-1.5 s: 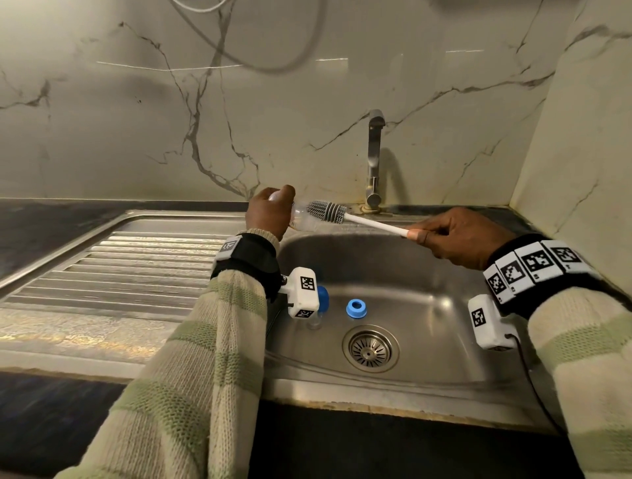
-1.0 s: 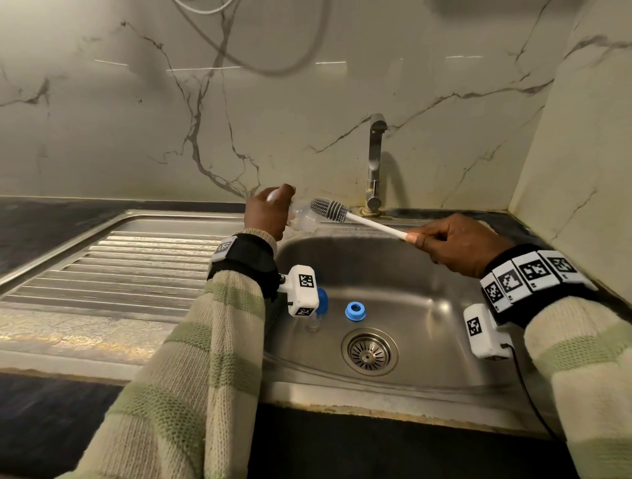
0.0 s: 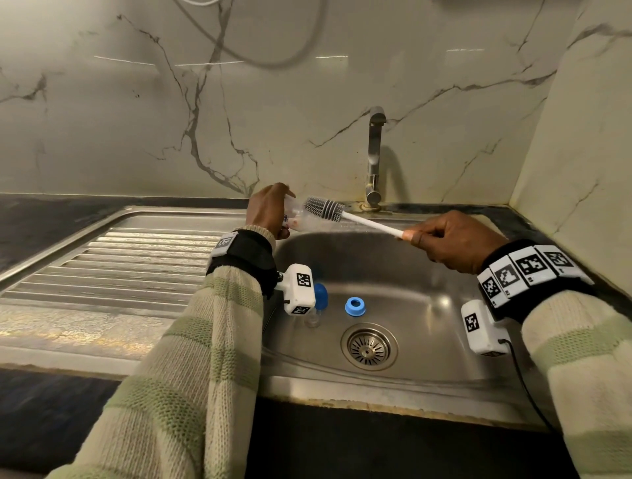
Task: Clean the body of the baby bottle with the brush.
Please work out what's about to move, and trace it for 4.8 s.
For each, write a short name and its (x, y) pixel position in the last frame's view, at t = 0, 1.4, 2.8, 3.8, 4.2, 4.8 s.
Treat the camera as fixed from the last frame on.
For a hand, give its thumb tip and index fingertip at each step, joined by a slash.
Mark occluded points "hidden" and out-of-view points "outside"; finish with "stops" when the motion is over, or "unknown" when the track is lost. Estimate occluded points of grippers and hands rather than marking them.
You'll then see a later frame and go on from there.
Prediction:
left hand: (285, 189)/(295, 196) (296, 187)/(301, 195) (294, 184)/(297, 188) (291, 179)/(288, 183) (299, 179)/(288, 188) (294, 189)/(294, 191)

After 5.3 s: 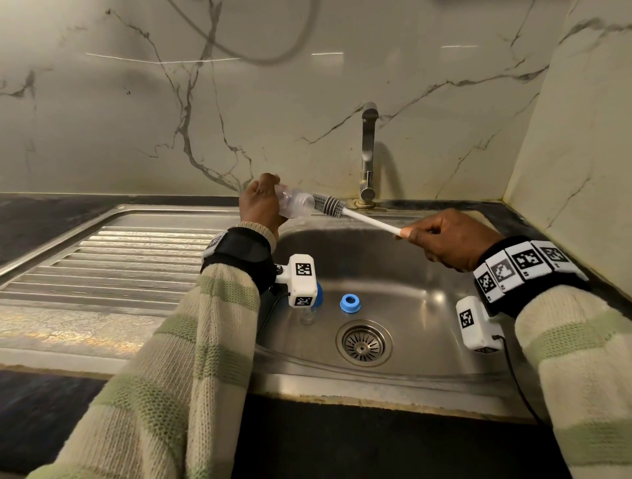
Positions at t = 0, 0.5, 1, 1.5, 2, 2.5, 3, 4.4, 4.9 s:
clear plastic baby bottle: (290, 201) (285, 204) (288, 206) (288, 205) (293, 215) (290, 217) (300, 198) stops
white bottle brush with gray bristles: (362, 218) (368, 203) (357, 228) (357, 220) (355, 230) (369, 202) (344, 216) (362, 197) (359, 198)
left hand: (276, 181)/(284, 184) (261, 182)/(271, 187) (273, 182)/(280, 191) (272, 183)/(279, 194) (277, 186)/(284, 198) (274, 192)/(278, 201) (285, 193)/(298, 202) (292, 188)/(295, 198) (287, 188)/(297, 198)
right hand: (401, 230)/(399, 240) (407, 221)/(400, 231) (398, 234)/(396, 244) (398, 229)/(401, 244) (395, 236)/(393, 242) (409, 216)/(406, 224) (386, 224)/(380, 228) (395, 214)/(389, 220) (393, 215)/(386, 222)

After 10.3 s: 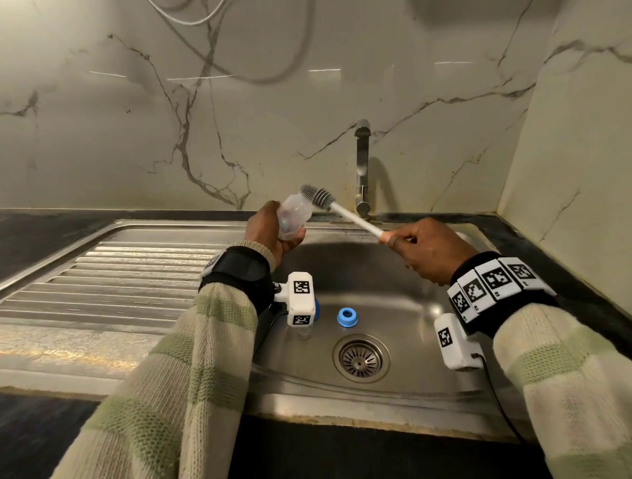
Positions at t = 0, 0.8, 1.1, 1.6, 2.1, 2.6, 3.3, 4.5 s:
white bottle brush with gray bristles: (351, 216) (360, 221) (349, 223) (361, 217) (356, 224) (348, 215) (352, 217) (337, 231)
left hand: (281, 206)/(286, 211) (288, 204)/(287, 211) (286, 208)/(290, 214) (282, 210)/(287, 215) (286, 207)/(288, 212) (284, 203)/(299, 208) stops

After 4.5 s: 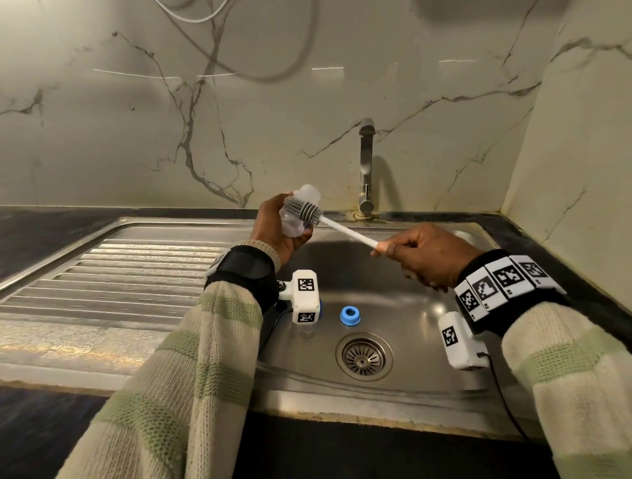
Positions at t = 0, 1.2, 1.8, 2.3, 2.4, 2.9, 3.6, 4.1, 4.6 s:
white bottle brush with gray bristles: (342, 229) (340, 237) (348, 223) (347, 224) (350, 223) (351, 220) (346, 224) (343, 229) (342, 229)

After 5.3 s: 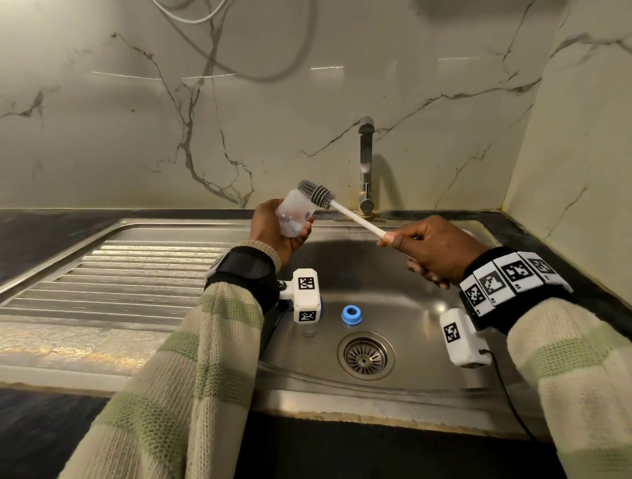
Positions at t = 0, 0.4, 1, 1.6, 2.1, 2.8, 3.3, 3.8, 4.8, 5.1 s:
white bottle brush with gray bristles: (352, 215) (347, 219) (349, 222) (345, 221) (354, 217) (357, 214) (363, 212) (350, 217) (348, 234) (351, 241)
left hand: (284, 203)/(301, 211) (286, 205)/(301, 211) (280, 186)/(288, 197) (282, 194)/(280, 198) (275, 192)/(278, 202) (284, 187)/(271, 201) (279, 188)/(270, 200) (277, 191)/(275, 199) (280, 195)/(272, 206) (280, 203)/(270, 213)
right hand: (388, 232)/(380, 243) (384, 236)/(378, 246) (385, 236)/(382, 247) (383, 235)/(377, 243) (386, 233)/(384, 247) (390, 227)/(385, 237) (394, 229)/(392, 238) (388, 233)/(384, 240) (387, 241)/(386, 254) (386, 245)/(387, 261)

